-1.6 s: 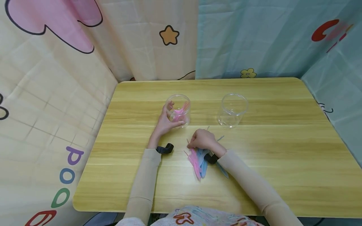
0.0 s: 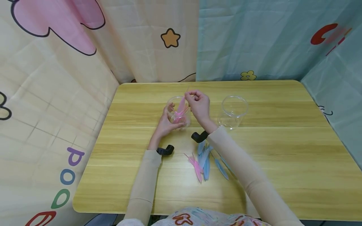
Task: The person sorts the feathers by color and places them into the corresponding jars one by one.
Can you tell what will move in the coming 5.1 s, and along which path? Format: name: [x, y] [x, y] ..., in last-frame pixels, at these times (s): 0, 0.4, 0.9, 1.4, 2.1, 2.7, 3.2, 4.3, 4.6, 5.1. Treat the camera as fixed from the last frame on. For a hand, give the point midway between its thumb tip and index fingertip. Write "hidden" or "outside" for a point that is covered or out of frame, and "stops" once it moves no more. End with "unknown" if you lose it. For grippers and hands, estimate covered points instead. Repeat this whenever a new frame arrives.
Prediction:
pink feather: [198, 171] [198, 171] [198, 171] [198, 172] [200, 165] [202, 157] [205, 152] [194, 114] [184, 105] hidden
pink feather: [192, 161] [192, 161] [192, 161] [193, 163] [195, 164] [193, 155] [193, 144] [195, 148] stops
right hand: [185, 94] [188, 100] [195, 146] [195, 161] [193, 158] [197, 147] [200, 143] [196, 105] [187, 95] [191, 104]

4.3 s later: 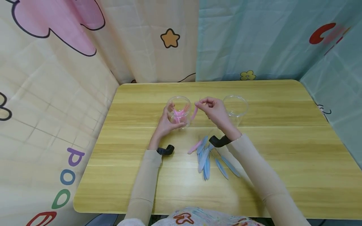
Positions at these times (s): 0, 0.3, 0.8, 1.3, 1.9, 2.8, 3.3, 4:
pink feather: [194, 114] [184, 105] hidden hidden hidden hidden hidden hidden
pink feather: [195, 148] [195, 148] [195, 148] [195, 148] [195, 147] [190, 123] [182, 107] hidden
right hand: [196, 105] [187, 95] [191, 104] [204, 131] [204, 137] [204, 115] [195, 101] [208, 103]

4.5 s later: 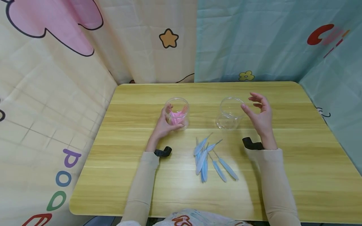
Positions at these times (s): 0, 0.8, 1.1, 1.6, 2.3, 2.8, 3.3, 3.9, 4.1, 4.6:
blue feather: [219, 171] [219, 171] [219, 171] [219, 171] [219, 171] [219, 171] [221, 168] [227, 143] [230, 120] [232, 109]
left hand: [174, 114] [174, 114] [174, 113] [172, 113] [199, 127] [211, 153] [210, 155] [212, 131] [212, 110] [220, 99]
right hand: [245, 98] [237, 111] [234, 113] stops

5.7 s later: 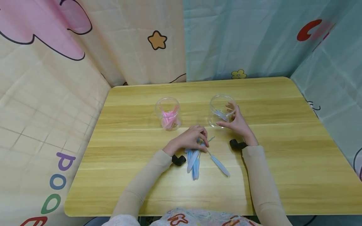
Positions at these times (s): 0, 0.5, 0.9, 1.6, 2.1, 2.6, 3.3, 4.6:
blue feather: [220, 166] [223, 162] [222, 161] [218, 110] [221, 114] hidden hidden hidden
blue feather: [193, 158] [193, 158] [193, 158] [193, 158] [193, 158] [193, 158] hidden [212, 117]
left hand: [207, 150] [205, 151] [205, 151] [199, 101] [210, 98] [207, 127] [210, 141] [214, 97]

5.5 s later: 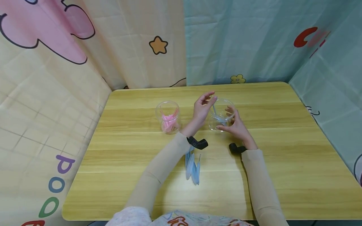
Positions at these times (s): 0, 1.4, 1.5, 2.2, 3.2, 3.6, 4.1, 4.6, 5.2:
blue feather: hidden [190, 152] [190, 152] [193, 151] [217, 111] [218, 104] [219, 120] hidden hidden
left hand: [215, 94] [202, 144] [202, 144] [204, 141] [212, 93] [211, 88] [209, 100] [199, 131] [196, 151]

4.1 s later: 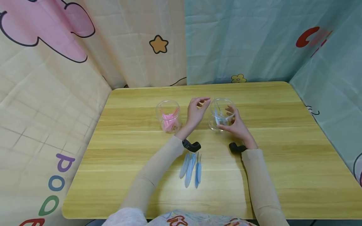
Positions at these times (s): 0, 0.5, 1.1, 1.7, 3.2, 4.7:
blue feather: [192, 163] [192, 163] [191, 163] [191, 163] [222, 108] hidden
left hand: [209, 99] [200, 131] [196, 151] [197, 149] [210, 91] [197, 139]

